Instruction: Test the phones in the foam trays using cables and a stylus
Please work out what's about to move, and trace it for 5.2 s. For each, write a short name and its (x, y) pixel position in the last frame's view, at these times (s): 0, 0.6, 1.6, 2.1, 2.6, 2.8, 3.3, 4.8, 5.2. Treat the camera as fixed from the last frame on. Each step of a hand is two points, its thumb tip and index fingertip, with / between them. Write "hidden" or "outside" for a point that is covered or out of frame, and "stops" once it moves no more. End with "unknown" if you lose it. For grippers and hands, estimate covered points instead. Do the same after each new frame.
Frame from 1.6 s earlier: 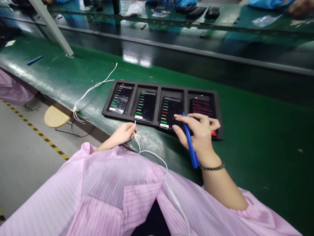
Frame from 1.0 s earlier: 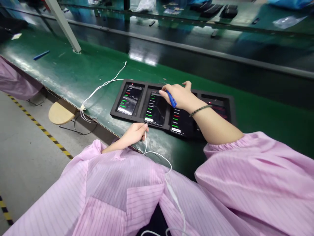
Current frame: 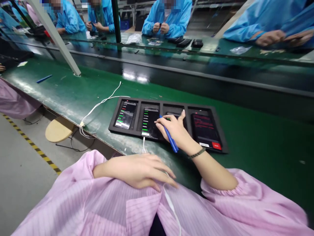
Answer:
blue stylus pen: (169, 136) (190, 155) (179, 149) (181, 150) (200, 155) (204, 164) (211, 160) (204, 158) (192, 156)
white earphone cable: (167, 191) outside (143, 153) (142, 153) (173, 231) (167, 179) (165, 177) (162, 179) (162, 179)
left hand: (162, 187)/(172, 191) outside outside outside outside/(188, 228) (172, 154)/(176, 150) (148, 128)/(148, 126) (141, 139)/(137, 142) (141, 139)/(137, 143)
right hand: (158, 124)/(155, 125) (168, 131)/(157, 136) (158, 139)/(161, 144) (160, 139)/(163, 145) (180, 133)/(174, 135) (186, 140)/(177, 138) (198, 139)/(184, 134) (191, 138)/(179, 133) (174, 137)/(166, 132)

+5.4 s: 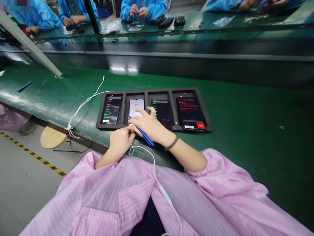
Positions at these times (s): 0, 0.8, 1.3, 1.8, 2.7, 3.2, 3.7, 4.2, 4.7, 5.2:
blue stylus pen: (142, 132) (151, 136) (155, 138) (175, 131) (179, 139) (188, 131) (175, 130) (165, 108) (165, 110) (166, 112)
left hand: (131, 132)/(128, 135) (131, 132)/(130, 137) (138, 145)/(133, 154) (137, 118)/(134, 106) (135, 127)/(133, 111) (135, 124)/(133, 108) (144, 115)/(138, 96) (145, 119)/(137, 97) (145, 108)/(135, 87) (145, 108)/(133, 87)
right hand: (132, 127)/(132, 128) (142, 133)/(136, 128) (143, 128)/(143, 127) (160, 121)/(163, 118) (164, 129)/(163, 126) (172, 121)/(171, 118) (168, 120)/(169, 122) (162, 102)/(163, 105) (164, 102)/(165, 105) (163, 105)/(164, 106)

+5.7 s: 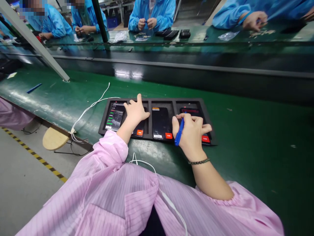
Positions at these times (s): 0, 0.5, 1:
blue stylus pen: (180, 131) (172, 127) (170, 121)
right hand: (175, 119)/(175, 121) (168, 117)/(169, 118) (166, 114)/(167, 114)

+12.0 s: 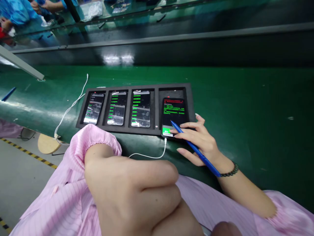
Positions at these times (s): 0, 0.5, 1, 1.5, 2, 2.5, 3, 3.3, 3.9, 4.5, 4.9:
blue stylus pen: (195, 149) (201, 144) (201, 135) (199, 136) (200, 140) (199, 141) (200, 141) (199, 142) (199, 137) (198, 140) (198, 136)
white earphone cable: (147, 157) (148, 157) (148, 157) (148, 157) (149, 157) (149, 157) (149, 157) (150, 157) (166, 148) (143, 156) (144, 155)
right hand: (176, 146)/(174, 138) (181, 141)/(178, 134) (184, 131)/(183, 124) (182, 130)/(179, 125) (182, 136)/(179, 130) (181, 133)/(176, 130) (183, 135)/(177, 131) (182, 136)/(178, 132) (182, 136)/(179, 126) (181, 137)/(177, 129) (181, 134)/(179, 125)

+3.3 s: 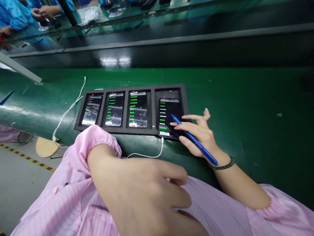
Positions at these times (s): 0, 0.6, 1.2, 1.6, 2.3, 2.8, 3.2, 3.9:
blue stylus pen: (194, 140) (194, 135) (193, 138) (194, 134) (192, 136) (194, 134) (199, 133) (200, 131)
white earphone cable: (147, 156) (162, 146) (140, 155) (142, 154) (145, 155) (145, 156) (146, 156) (161, 148)
left hand: (171, 198)/(169, 207) (191, 203)/(179, 206) (192, 198)/(180, 200) (191, 201)/(177, 204) (191, 202)/(175, 205) (192, 205)/(173, 207) (189, 227)/(176, 222) (176, 202)/(167, 217)
right hand: (178, 135)/(174, 131) (178, 135)/(175, 125) (177, 135)/(173, 128) (178, 133)/(175, 124) (175, 133)/(173, 125) (177, 132)/(175, 124) (185, 124)/(179, 121) (185, 122)/(182, 119)

